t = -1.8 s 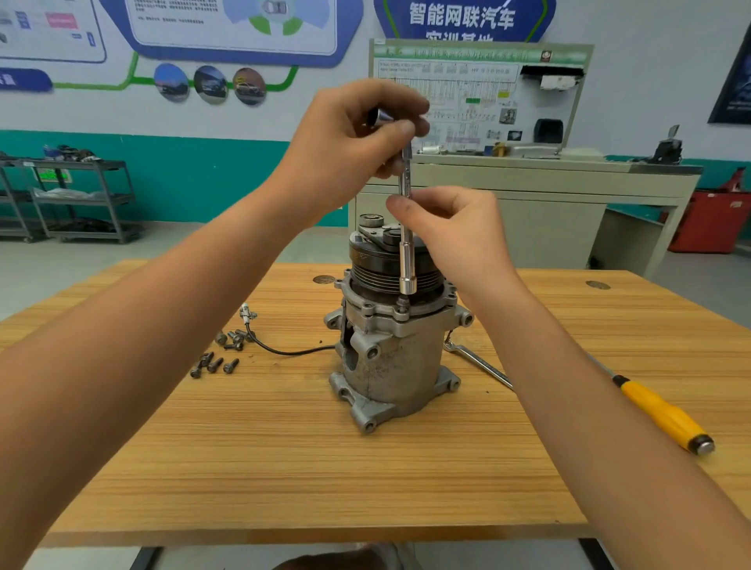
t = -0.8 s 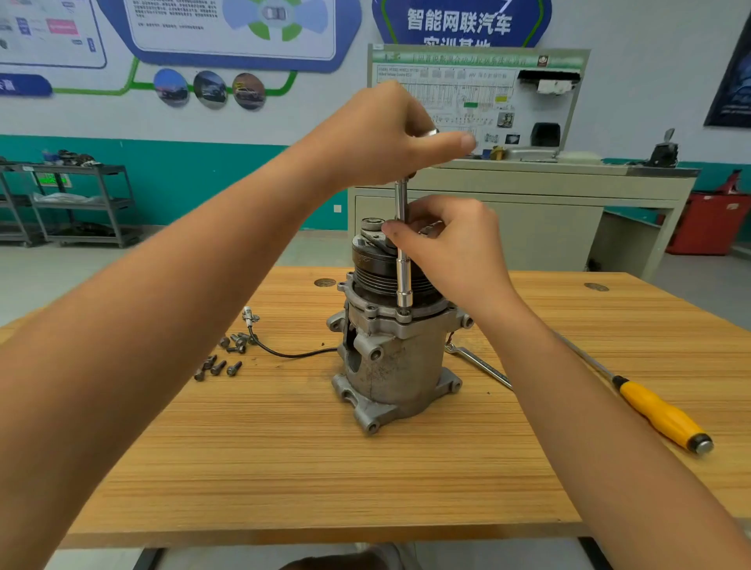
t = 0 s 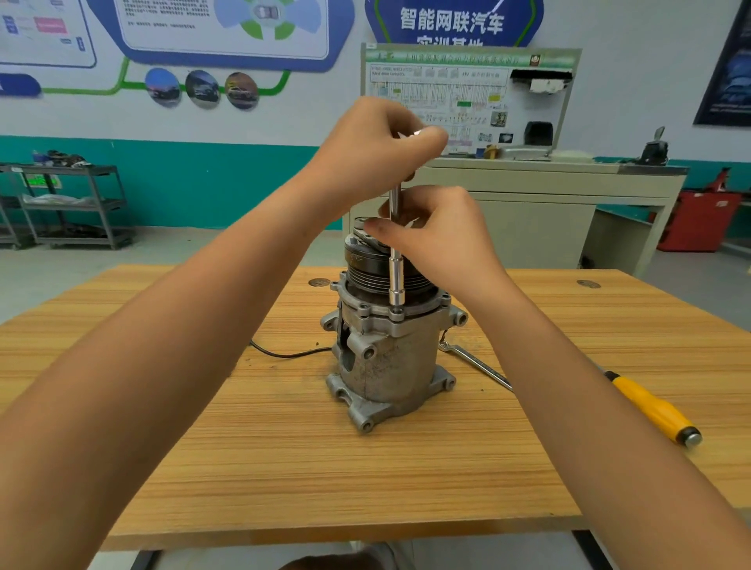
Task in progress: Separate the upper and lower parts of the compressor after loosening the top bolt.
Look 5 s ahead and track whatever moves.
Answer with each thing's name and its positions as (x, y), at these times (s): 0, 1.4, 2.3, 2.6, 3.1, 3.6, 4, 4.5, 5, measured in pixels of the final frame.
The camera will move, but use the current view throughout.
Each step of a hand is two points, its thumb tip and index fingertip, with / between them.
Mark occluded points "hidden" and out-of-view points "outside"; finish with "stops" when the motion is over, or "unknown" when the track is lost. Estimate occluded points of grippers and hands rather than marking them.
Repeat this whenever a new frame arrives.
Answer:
L-shaped chrome socket wrench: (395, 212) (402, 212) (422, 212) (425, 205) (585, 212) (587, 331) (566, 367) (564, 374) (564, 374)
small dark bolt: (397, 310) (397, 312) (398, 309) (398, 306) (401, 301) (277, 331) (197, 397) (209, 385) (209, 385)
double-ended ring wrench: (486, 370) (486, 370) (486, 370) (486, 370) (486, 370) (486, 370) (486, 370) (485, 369) (506, 365)
left hand: (439, 131)/(427, 157) (430, 195)/(442, 186) (439, 175)/(424, 151) (371, 242)/(369, 235) (411, 296)/(403, 278) (284, 336)/(288, 331) (210, 400)/(210, 398) (335, 342)/(293, 287) (394, 340)/(331, 287)
right hand: (366, 212)/(379, 213) (381, 218)/(370, 229) (389, 208)/(393, 236) (402, 185)/(389, 217) (566, 192)/(561, 196) (585, 326)/(583, 320) (577, 381)/(571, 377) (478, 369)/(489, 361) (509, 363)/(511, 364)

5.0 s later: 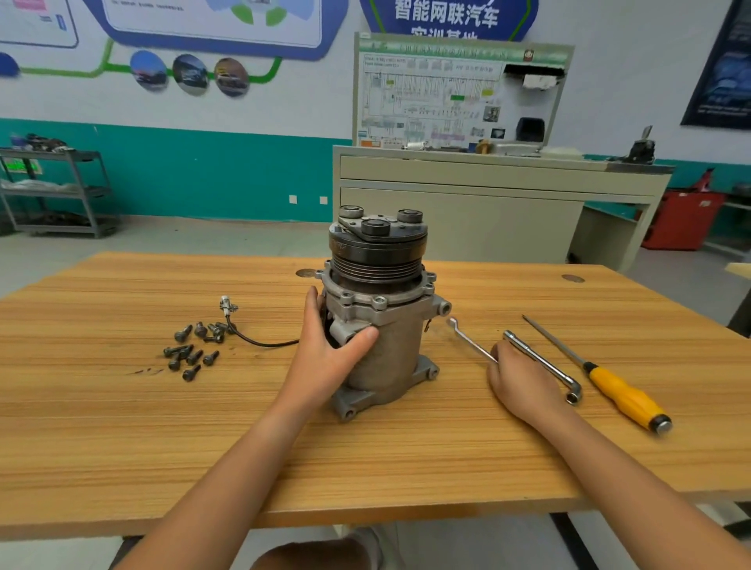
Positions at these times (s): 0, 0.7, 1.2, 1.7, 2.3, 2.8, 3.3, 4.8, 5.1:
double-ended ring wrench: (486, 354) (505, 360) stops
yellow-handled screwdriver: (590, 368) (584, 363) (585, 375) (546, 416) (546, 420) (533, 440) (451, 482) (413, 468) (434, 499)
gray compressor lower housing with cable: (377, 353) (374, 354) (374, 355) (372, 355) (367, 357) (365, 356) (365, 356) (365, 365) (364, 367)
round metal scroll with bearing: hidden hidden hidden hidden (342, 352) (361, 361) stops
left hand: (376, 328)/(315, 275) (376, 370)/(331, 284) (347, 354)/(330, 291) (362, 357)/(306, 298) (300, 323)/(299, 306) (294, 326)/(298, 310) (295, 329)/(299, 311) (348, 389)/(314, 340) (331, 380)/(315, 341)
right hand: (492, 354)/(494, 355) (581, 350)/(604, 360) (582, 386)/(567, 406) (648, 499)/(574, 365) (621, 467)/(567, 370) (534, 457)/(553, 447) (421, 494)/(442, 462) (425, 472)/(425, 472) (440, 491)/(439, 481)

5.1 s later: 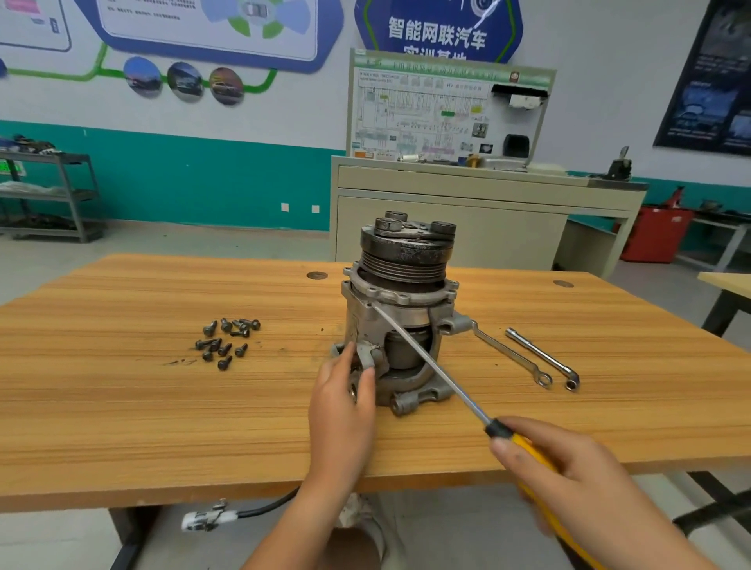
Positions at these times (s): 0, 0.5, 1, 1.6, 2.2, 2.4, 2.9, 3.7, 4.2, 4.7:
yellow-handled screwdriver: (494, 428) (568, 366) (543, 356) (612, 393) (625, 378) stops
compressor upper part with black pulley: (404, 261) (403, 261) (405, 260) (400, 260) (400, 260) (400, 260) (454, 258) (457, 257) (455, 238) (450, 225)
gray compressor lower housing with cable: (395, 351) (395, 351) (395, 351) (393, 351) (391, 356) (395, 353) (443, 345) stops
round metal scroll with bearing: (405, 349) (405, 349) (405, 349) (405, 349) (405, 349) (405, 349) (467, 322) (473, 302) (467, 274) (458, 273)
left hand: (367, 363)/(350, 330) (367, 364)/(353, 332) (367, 364)/(352, 333) (366, 365)/(330, 323) (372, 362)/(360, 333) (369, 365)/(364, 340) (424, 348)/(418, 330) (469, 253)/(429, 199) (463, 224)/(438, 187) (460, 195)/(444, 196)
right hand: (483, 439)/(480, 433) (559, 368)/(552, 375) (525, 366)/(531, 386) (595, 402)/(603, 412) (526, 296)/(517, 304) (463, 279)/(429, 289) (508, 273)/(478, 294) (470, 254)/(471, 224) (463, 233)/(467, 199) (464, 197)/(454, 201)

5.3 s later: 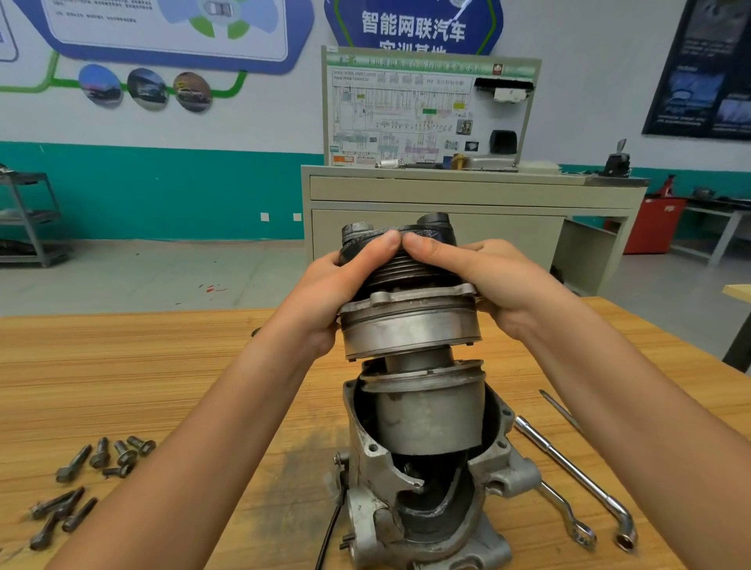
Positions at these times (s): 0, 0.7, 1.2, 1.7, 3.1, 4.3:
compressor upper part with black pulley: (406, 288) (401, 291) (376, 271) (189, 385) (185, 471) (188, 546)
round metal scroll with bearing: (425, 405) (420, 434) (420, 434) (420, 434) (420, 434) (432, 432)
left hand: (410, 239)/(395, 256) (396, 249)/(391, 266) (363, 230)/(369, 233) (140, 346)/(224, 298) (188, 366)/(219, 363) (439, 404)/(423, 396)
right hand: (407, 246)/(407, 266) (403, 253)/(401, 267) (379, 232)/(376, 232) (164, 330)/(225, 310) (176, 443)/(235, 404) (548, 421)/(531, 392)

